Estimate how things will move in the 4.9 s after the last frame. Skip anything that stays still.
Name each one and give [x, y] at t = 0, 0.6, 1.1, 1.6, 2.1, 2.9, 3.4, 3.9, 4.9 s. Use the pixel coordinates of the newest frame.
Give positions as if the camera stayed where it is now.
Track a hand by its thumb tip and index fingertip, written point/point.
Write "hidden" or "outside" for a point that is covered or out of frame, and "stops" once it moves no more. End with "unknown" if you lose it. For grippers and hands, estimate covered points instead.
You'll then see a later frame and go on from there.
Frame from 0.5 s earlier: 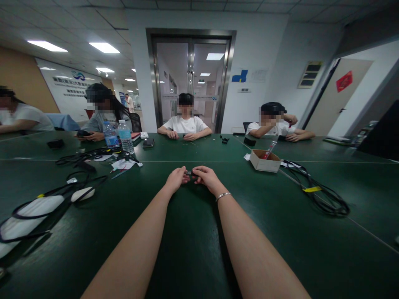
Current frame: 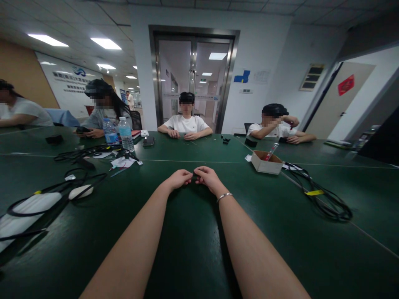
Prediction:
left hand: [195, 174]/[192, 178] [196, 175]/[191, 177] [193, 171]/[190, 182] [195, 176]/[192, 178] [195, 174]/[190, 172] [195, 177]/[191, 169] [194, 172]/[193, 172] stops

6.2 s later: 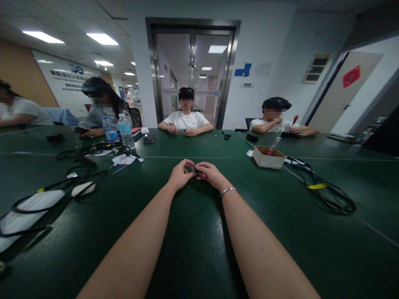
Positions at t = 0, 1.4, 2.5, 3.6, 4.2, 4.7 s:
small black device: [194, 170] [202, 167] [201, 169] [201, 168] [201, 168] [194, 169]
left hand: [195, 174]/[194, 166] [201, 170]/[203, 163] [201, 172]/[205, 162] [202, 173]/[205, 162] [201, 172]/[205, 163] [193, 167]/[194, 163]
right hand: [194, 167]/[195, 167] [205, 163]/[202, 169] stops

